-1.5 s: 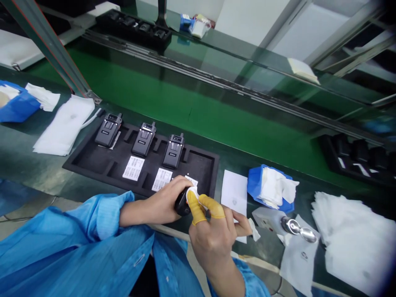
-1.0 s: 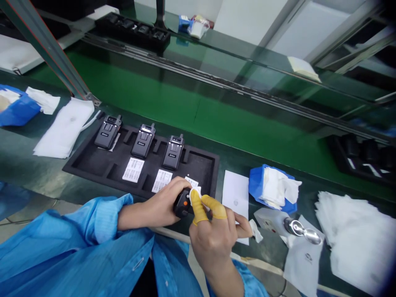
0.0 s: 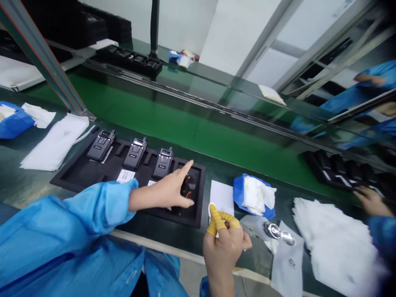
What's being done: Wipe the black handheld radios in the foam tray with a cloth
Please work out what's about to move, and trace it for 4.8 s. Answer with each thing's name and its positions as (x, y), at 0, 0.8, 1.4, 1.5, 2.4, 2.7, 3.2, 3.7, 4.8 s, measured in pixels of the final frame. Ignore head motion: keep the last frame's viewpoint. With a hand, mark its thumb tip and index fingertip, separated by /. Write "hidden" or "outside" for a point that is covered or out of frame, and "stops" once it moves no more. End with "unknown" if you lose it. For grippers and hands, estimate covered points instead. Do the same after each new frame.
black handheld radio: (187, 186) (190, 176) stops
black handheld radio: (163, 163) (167, 158) (158, 202) (156, 203) (158, 200) (157, 202) (157, 206) (158, 205) (159, 203)
small white wiping cloth: (212, 208) (215, 211) (169, 194) (161, 194) (167, 192) (162, 195) (161, 196) (161, 194) (174, 201)
left hand: (189, 203)/(193, 164) (171, 167)/(165, 144) (151, 213)/(166, 193) (153, 212)/(167, 194) (152, 212)/(165, 193) (154, 211)/(165, 194) (155, 213)/(166, 194) (155, 213)/(166, 194) (151, 212)/(165, 194)
right hand: (218, 224)/(212, 213) (217, 224)/(215, 213) (179, 205)/(168, 197) (175, 206)/(164, 203) (175, 204)/(166, 201) (175, 209)/(164, 206) (176, 209)/(164, 204) (176, 207)/(166, 203) (181, 218)/(175, 225)

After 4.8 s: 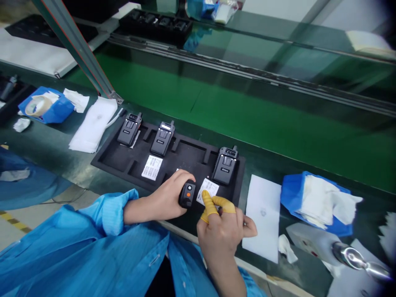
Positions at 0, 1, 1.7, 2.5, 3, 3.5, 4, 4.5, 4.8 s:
black handheld radio: (187, 193) (189, 156) stops
black handheld radio: (163, 139) (163, 139) (159, 169) (152, 172) (153, 175) (152, 177) (154, 174) stops
small white wiping cloth: (205, 195) (216, 201) (194, 180) (160, 168) (160, 167) (156, 167) (168, 169) (163, 168) (168, 174)
left hand: (179, 203)/(195, 187) (189, 145)/(183, 125) (158, 179)/(168, 159) (157, 182)/(162, 164) (158, 184)/(164, 166) (158, 185)/(164, 165) (153, 184)/(163, 166) (160, 186)/(165, 165) (153, 184)/(162, 164)
right hand: (213, 215)/(207, 222) (222, 220)/(215, 210) (204, 196)/(193, 185) (169, 178)/(160, 176) (167, 178)/(160, 180) (171, 180)/(157, 174) (181, 181)/(174, 171) (168, 180)/(161, 178) (177, 186)/(170, 191)

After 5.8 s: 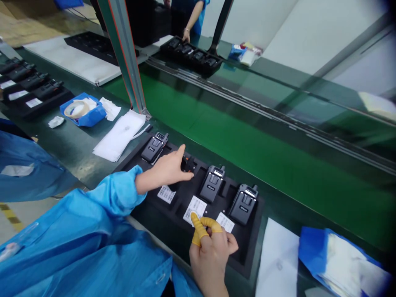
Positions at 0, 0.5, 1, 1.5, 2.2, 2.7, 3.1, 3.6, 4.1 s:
black handheld radio: (154, 148) (158, 157) (163, 167) (167, 202) (169, 199) (168, 200) (168, 203) (172, 199) (166, 198)
small white wiping cloth: (193, 216) (195, 217) (197, 205) (172, 194) (176, 192) (174, 190) (173, 192) (183, 197) (180, 199)
left hand: (191, 175)/(185, 147) (176, 150)/(170, 129) (161, 177)/(168, 153) (165, 211)/(179, 190) (168, 208)/(180, 189) (169, 209)/(180, 189) (169, 209)/(181, 190) (168, 209)/(181, 190) (164, 207)/(176, 188)
right hand: (203, 241)/(194, 235) (206, 240)/(196, 235) (207, 223)/(196, 212) (183, 210)/(171, 200) (184, 207)/(176, 203) (185, 206)/(176, 199) (188, 206)/(177, 198) (192, 209)/(184, 211) (191, 212)/(183, 208)

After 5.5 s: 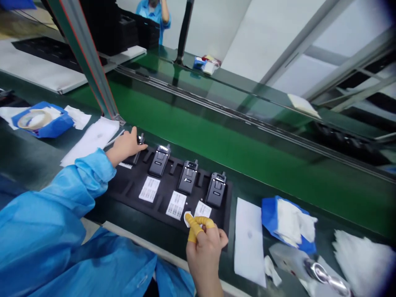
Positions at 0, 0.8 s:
black foam tray: (166, 188) (182, 183)
left hand: (147, 145)/(135, 127) (220, 230)/(228, 219)
right hand: (200, 238)/(191, 232) (350, 288)/(336, 276)

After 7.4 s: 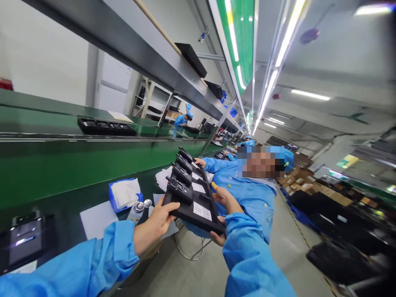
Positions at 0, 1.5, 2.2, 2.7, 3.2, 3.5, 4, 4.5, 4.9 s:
black handheld radio: (184, 164) hidden outside outside outside outside outside outside hidden
black handheld radio: (182, 175) outside outside stops
black handheld radio: (180, 191) (16, 260) (13, 285) (13, 285) (13, 285) (18, 271) (37, 266) (27, 257) (38, 257)

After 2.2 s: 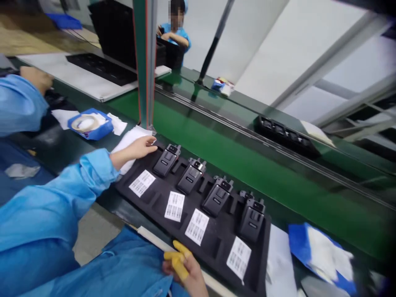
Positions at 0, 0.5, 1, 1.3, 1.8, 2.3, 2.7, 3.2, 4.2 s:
black foam tray: (195, 210) (209, 211) stops
black handheld radio: (167, 160) (164, 158) (167, 151) (166, 145) (164, 150) (170, 147) stops
black handheld radio: (191, 177) (191, 177) (191, 177) (191, 177) (191, 177) (191, 177) (193, 173) (197, 170) (197, 170)
black handheld radio: (217, 196) (217, 196) (217, 196) (217, 196) (217, 196) (217, 196) (217, 196) (217, 196) (225, 187)
black handheld radio: (252, 219) (252, 219) (252, 219) (256, 214) (264, 223) (259, 210) (254, 211) (259, 213) (260, 211)
left hand: (159, 150)/(159, 142) (168, 171)/(158, 151) (158, 152)/(166, 154) (157, 148)/(164, 149) (153, 158)/(149, 149) (190, 182)/(181, 160) (194, 189)/(186, 167) (191, 172)/(198, 176) (194, 180)/(195, 177)

